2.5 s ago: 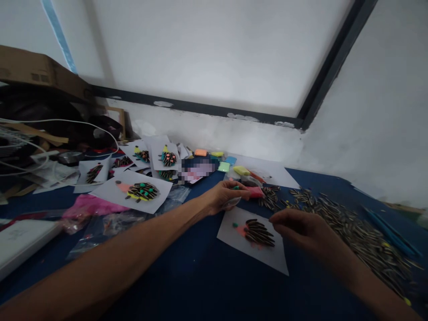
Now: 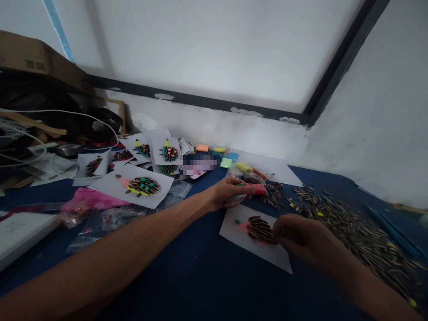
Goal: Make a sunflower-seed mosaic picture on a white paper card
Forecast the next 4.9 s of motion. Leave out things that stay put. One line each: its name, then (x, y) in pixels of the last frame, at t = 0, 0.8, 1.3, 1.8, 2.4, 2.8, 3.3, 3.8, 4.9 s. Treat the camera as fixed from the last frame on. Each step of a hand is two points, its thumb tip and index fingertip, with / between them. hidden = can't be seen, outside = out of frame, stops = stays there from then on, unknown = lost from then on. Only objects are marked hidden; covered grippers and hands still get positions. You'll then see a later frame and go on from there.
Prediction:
small clear bag of green clay: (236, 193) (236, 194) (236, 194) (236, 194) (259, 203) (257, 200) (236, 193) stops
left hand: (258, 188)/(251, 196) (258, 188)/(252, 195) (257, 188)/(252, 194) (257, 192)/(255, 193) (280, 212)/(282, 207) (282, 209)/(290, 202) (248, 197)/(249, 196) stops
right hand: (278, 237)/(274, 241) (278, 235)/(271, 239) (273, 232)/(270, 238) (275, 229)/(269, 234) (275, 216)/(276, 210) (283, 213)/(280, 217) (268, 218)/(268, 225) (263, 220)/(260, 227) (269, 224)/(264, 227)

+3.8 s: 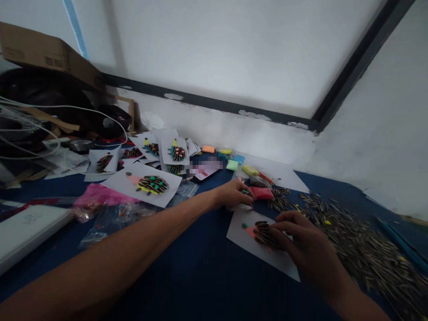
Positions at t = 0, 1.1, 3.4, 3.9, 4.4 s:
right hand: (272, 226)/(267, 233) (277, 230)/(271, 233) (277, 296)/(271, 309) (272, 236)/(272, 243) (303, 304)/(298, 294)

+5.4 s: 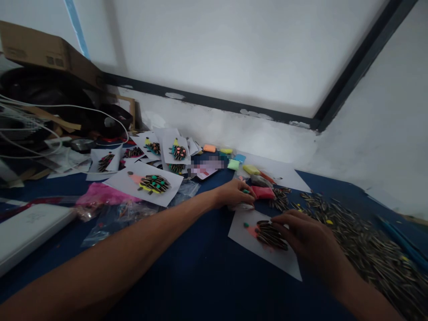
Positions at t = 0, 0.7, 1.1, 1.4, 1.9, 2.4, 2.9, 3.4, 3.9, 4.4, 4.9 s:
small clear bag of green clay: (245, 196) (246, 197) (246, 197) (246, 196) (246, 196) (246, 196) (246, 196) (246, 196) (245, 193) (268, 216) (282, 214)
left hand: (256, 202)/(257, 201) (256, 201)/(257, 201) (257, 201)/(256, 200) (256, 201)/(256, 200) (256, 201)/(256, 200) (256, 201)/(256, 201) (256, 201)/(256, 201) (256, 201)/(256, 200) (261, 196)/(258, 200) (289, 193)/(287, 210) (288, 203)/(284, 207)
right hand: (278, 222)/(270, 224) (273, 221)/(269, 227) (272, 221)/(270, 225) (273, 222)/(271, 229) (275, 221)/(270, 224) (270, 220)/(271, 229) (271, 220)/(269, 225) (270, 220)/(269, 227) (277, 217)/(277, 224) (276, 220)/(276, 238) (301, 208)/(296, 216)

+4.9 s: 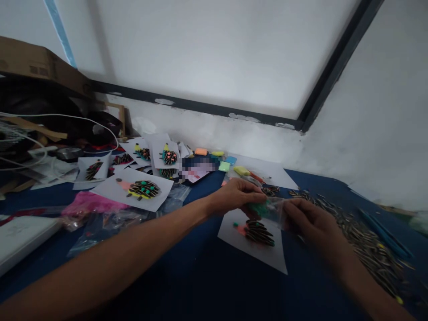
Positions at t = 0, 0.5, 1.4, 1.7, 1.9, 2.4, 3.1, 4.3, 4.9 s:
small clear bag of green clay: (266, 210) (265, 210) (270, 209) (270, 209) (271, 211) (268, 211) (275, 212) (251, 217) (250, 216)
left hand: (271, 199)/(268, 204) (272, 199)/(269, 203) (273, 211)/(273, 207) (274, 211)/(276, 205) (275, 211)/(276, 208) (280, 213)/(267, 207) (275, 209)/(276, 204) (290, 204)/(276, 220) (285, 197)/(271, 214)
right hand: (282, 203)/(280, 212) (278, 209)/(275, 214) (281, 211)/(276, 211) (276, 215)/(274, 214) (278, 214)/(275, 210) (269, 218)/(270, 220) (280, 214)/(283, 218) (287, 211)/(276, 207) (292, 208)/(283, 205)

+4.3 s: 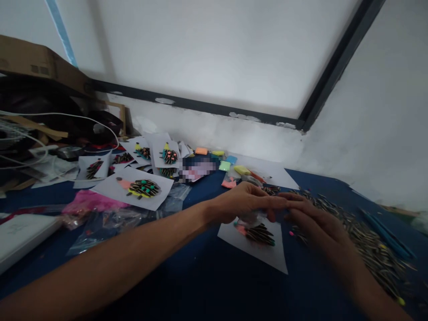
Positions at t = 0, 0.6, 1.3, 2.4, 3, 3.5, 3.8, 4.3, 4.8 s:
small clear bag of green clay: (251, 217) (250, 216) (245, 210) hidden (240, 210) (242, 214) (243, 214) (245, 211) (251, 210)
left hand: (291, 203)/(276, 220) (285, 197)/(271, 214) (282, 196)/(266, 206) unknown
right hand: (288, 211)/(276, 206) (292, 208)/(284, 205) (297, 200)/(303, 221) (277, 216)/(277, 212) (268, 224)/(264, 224) (262, 230)/(258, 230) (264, 227)/(259, 231) (272, 221)/(268, 227) (271, 222)/(273, 235)

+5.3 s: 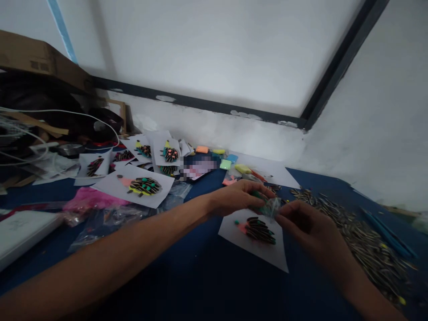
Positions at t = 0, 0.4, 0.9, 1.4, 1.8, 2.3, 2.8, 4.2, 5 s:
small clear bag of green clay: (267, 204) (271, 206) (270, 207) (272, 207) (271, 208) (269, 204) (268, 204) (250, 207) (248, 213)
left hand: (267, 206)/(277, 200) (272, 213)/(280, 202) (283, 215)/(278, 206) (277, 213)/(276, 209) (280, 214)/(274, 214) (277, 212)/(275, 198) (279, 214)/(275, 212) (277, 192)/(276, 212) (290, 200)/(271, 209)
right hand: (275, 215)/(278, 219) (281, 212)/(279, 212) (277, 217)/(275, 213) (280, 214)/(275, 211) (276, 218)/(273, 210) (278, 214)/(273, 210) (273, 216)/(277, 220) (290, 209)/(286, 209) (290, 209)/(294, 216)

